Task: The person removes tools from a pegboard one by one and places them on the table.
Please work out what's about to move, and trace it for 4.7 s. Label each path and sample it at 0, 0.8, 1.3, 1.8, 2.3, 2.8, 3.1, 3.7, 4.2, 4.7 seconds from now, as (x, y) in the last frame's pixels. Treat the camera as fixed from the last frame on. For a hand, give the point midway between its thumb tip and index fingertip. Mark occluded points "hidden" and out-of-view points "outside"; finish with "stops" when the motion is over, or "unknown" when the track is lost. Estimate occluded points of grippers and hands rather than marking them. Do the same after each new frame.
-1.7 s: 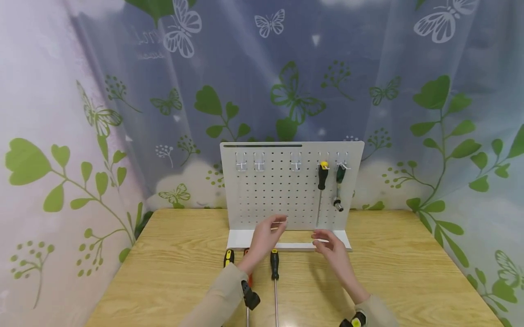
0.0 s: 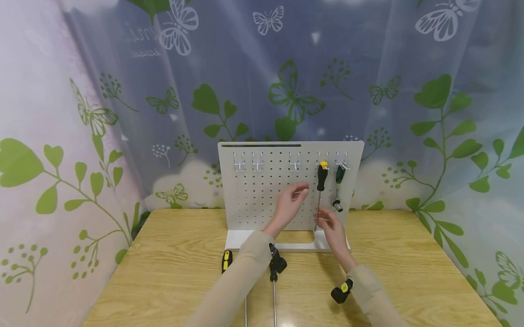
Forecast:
black and yellow screwdriver: (320, 193) (321, 196) (324, 199) (327, 202) (328, 204) (325, 211) (319, 220) (310, 241) (306, 254) (305, 268)
left hand: (306, 186) (315, 181) (317, 183) (320, 186) (321, 186) (318, 191) (311, 193) (302, 208) (300, 220) (299, 232)
right hand: (316, 210) (316, 212) (320, 217) (323, 221) (324, 223) (320, 230) (316, 239) (308, 257) (305, 267) (302, 281)

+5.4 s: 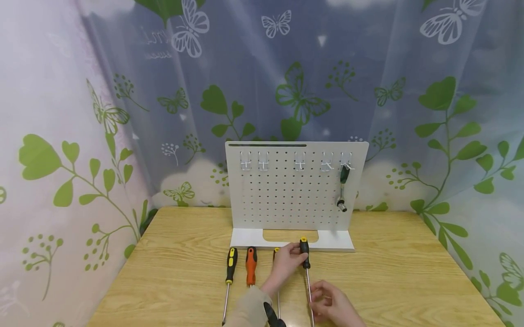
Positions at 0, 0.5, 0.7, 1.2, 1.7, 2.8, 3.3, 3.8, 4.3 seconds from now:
left hand: (303, 245) (304, 253) (305, 256) (304, 254) (303, 255) (303, 256) (301, 243) (306, 225) (312, 210)
right hand: (307, 292) (308, 300) (309, 301) (308, 301) (308, 301) (311, 291) (313, 277) (321, 253) (336, 226)

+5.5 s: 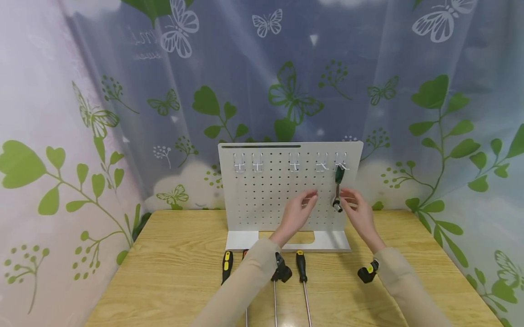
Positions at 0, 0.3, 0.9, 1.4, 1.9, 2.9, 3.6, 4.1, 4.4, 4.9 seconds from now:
green-handled ratchet wrench: (337, 188) (337, 188) (339, 190) (340, 191) (343, 194) (350, 198) (344, 216) (340, 231) (337, 237) (335, 246)
left hand: (314, 193) (316, 190) (323, 188) (331, 182) (334, 183) (340, 187) (334, 202) (330, 216) (327, 223) (325, 232)
right hand: (338, 193) (335, 193) (337, 195) (338, 199) (341, 202) (349, 208) (344, 224) (340, 238) (339, 244) (336, 252)

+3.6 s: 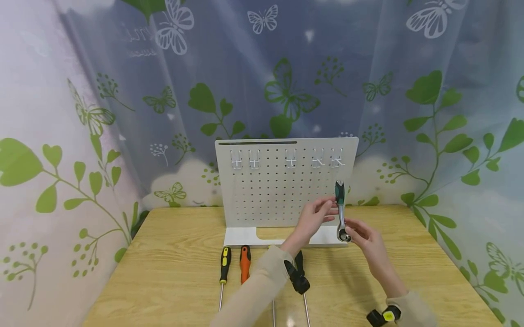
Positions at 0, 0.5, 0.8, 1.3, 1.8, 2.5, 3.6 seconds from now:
green-handled ratchet wrench: (341, 212) (336, 226) (334, 232) (332, 241) (331, 250) (331, 262) (332, 269)
left hand: (331, 198) (326, 212) (323, 218) (321, 227) (320, 236) (323, 248) (323, 253)
right hand: (340, 219) (337, 233) (335, 239) (332, 247) (331, 257) (331, 268) (332, 275)

